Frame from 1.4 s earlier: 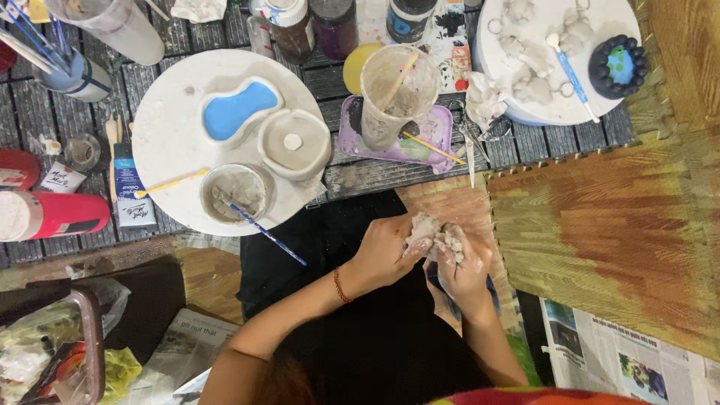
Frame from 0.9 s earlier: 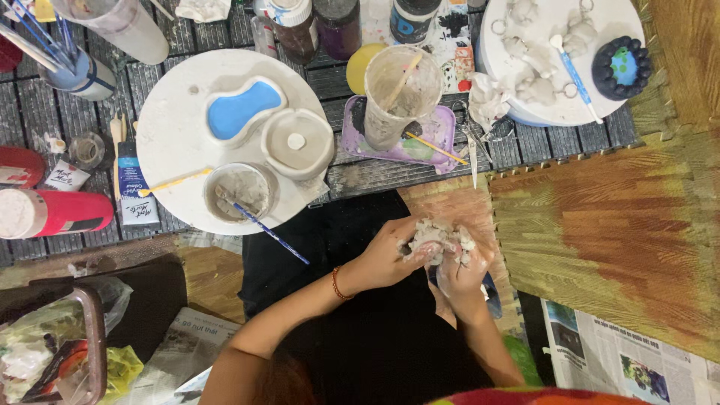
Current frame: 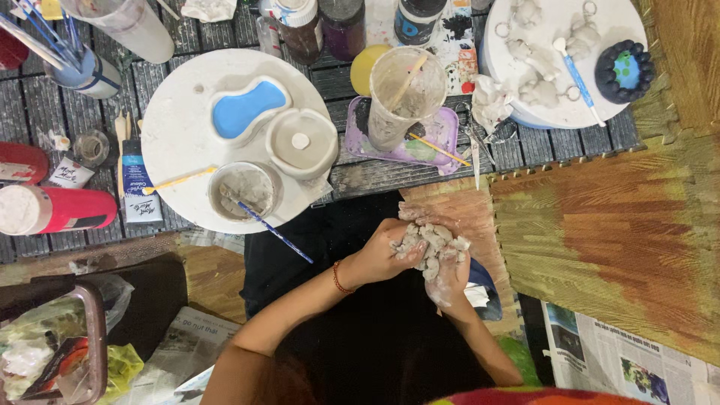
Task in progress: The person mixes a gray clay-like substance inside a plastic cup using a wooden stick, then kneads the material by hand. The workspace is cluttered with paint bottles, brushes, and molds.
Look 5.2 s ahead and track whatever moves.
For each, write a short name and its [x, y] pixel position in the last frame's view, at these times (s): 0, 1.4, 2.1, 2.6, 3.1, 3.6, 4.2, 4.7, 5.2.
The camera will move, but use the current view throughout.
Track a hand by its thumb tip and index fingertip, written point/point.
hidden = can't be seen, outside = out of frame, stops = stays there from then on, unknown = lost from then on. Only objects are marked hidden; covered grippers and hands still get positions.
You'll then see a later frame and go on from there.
lump of gray clay: [432, 245] [428, 245] [419, 220] [410, 224] [409, 234] [377, 232] [293, 239] stops
left hand: [428, 250]/[429, 243] [421, 257]/[415, 251] [415, 213]/[418, 201] [417, 223]/[419, 223] [406, 234]/[420, 223] [391, 218]/[388, 238] [277, 228]/[295, 228] [287, 232]/[296, 222] [285, 232]/[291, 219]
right hand: [450, 251]/[434, 221] [439, 240]/[432, 223] [425, 226]/[419, 195] [443, 236]/[453, 176] [441, 230]/[454, 177] [448, 197]/[427, 199] [323, 222]/[323, 208] [325, 217]/[319, 202] [319, 217]/[317, 201]

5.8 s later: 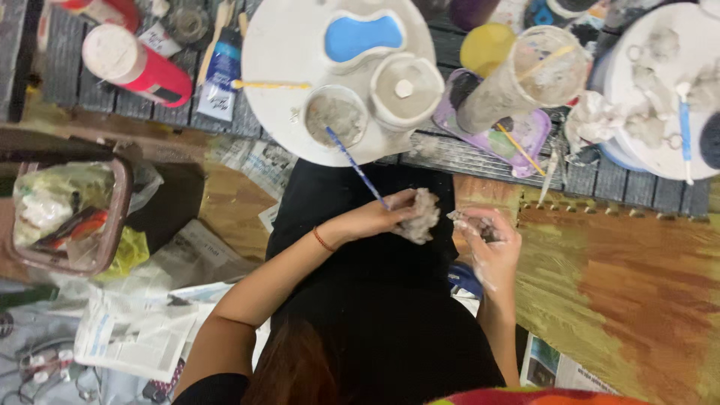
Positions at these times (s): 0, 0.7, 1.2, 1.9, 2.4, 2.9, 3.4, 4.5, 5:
lump of gray clay: [419, 216] [471, 219] [473, 215] [487, 212] [497, 219] [541, 234] [545, 240] [499, 217] [507, 229]
left hand: [417, 211]/[430, 199] [472, 234]/[482, 204] [468, 231]/[480, 198] [476, 228]/[487, 202] [495, 233]/[518, 192] [472, 196]/[498, 160] [481, 157]/[534, 173] [504, 186]/[525, 180] [493, 189]/[546, 143]
right hand: [462, 225]/[466, 211] [485, 242]/[492, 236] [493, 229]/[491, 220] [496, 230]/[505, 190] [487, 230]/[476, 212] [573, 222]/[569, 193] [618, 251]/[558, 265] [528, 238]/[545, 187] [464, 231]/[526, 207]

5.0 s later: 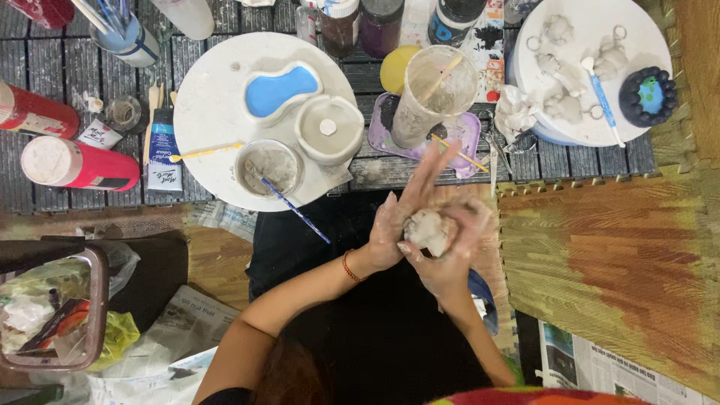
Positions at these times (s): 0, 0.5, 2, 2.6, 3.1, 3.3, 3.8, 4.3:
lump of gray clay: [429, 231] [460, 233] [459, 220] [400, 190] [399, 189] [410, 197] [419, 203] [421, 203]
left hand: [391, 200]/[436, 146] [458, 246]/[439, 195] [438, 226]/[441, 205] [389, 187]/[411, 182] [395, 186]/[406, 183] [407, 197]/[420, 193] [414, 197]/[430, 198] [416, 196]/[432, 198]
right hand: [400, 239]/[450, 204] [468, 231]/[482, 215] [513, 219]/[470, 185] [470, 224]/[488, 161] [452, 211]/[470, 230] [501, 206]/[481, 232] [453, 211]/[475, 229] [457, 210]/[477, 221]

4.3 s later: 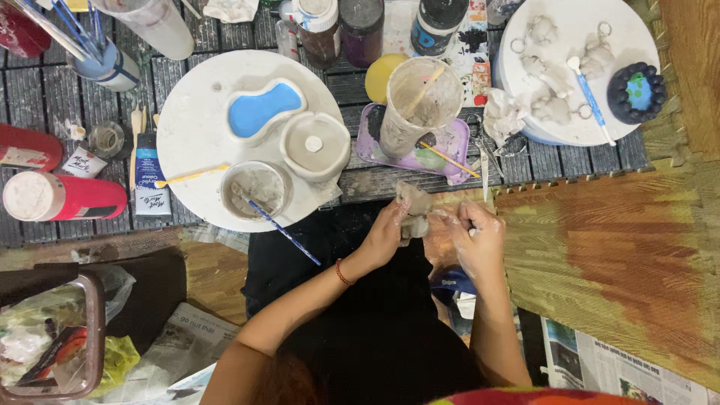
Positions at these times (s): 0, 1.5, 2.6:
lump of gray clay: [413, 209] [421, 214] [374, 168]
wooden stirring stick: [424, 91] [424, 91] [426, 119]
left hand: [407, 202]/[424, 204] [426, 223]/[431, 208] [422, 176]/[391, 140]
right hand: [449, 215]/[469, 226] [439, 189]/[441, 188] [446, 127]/[452, 111]

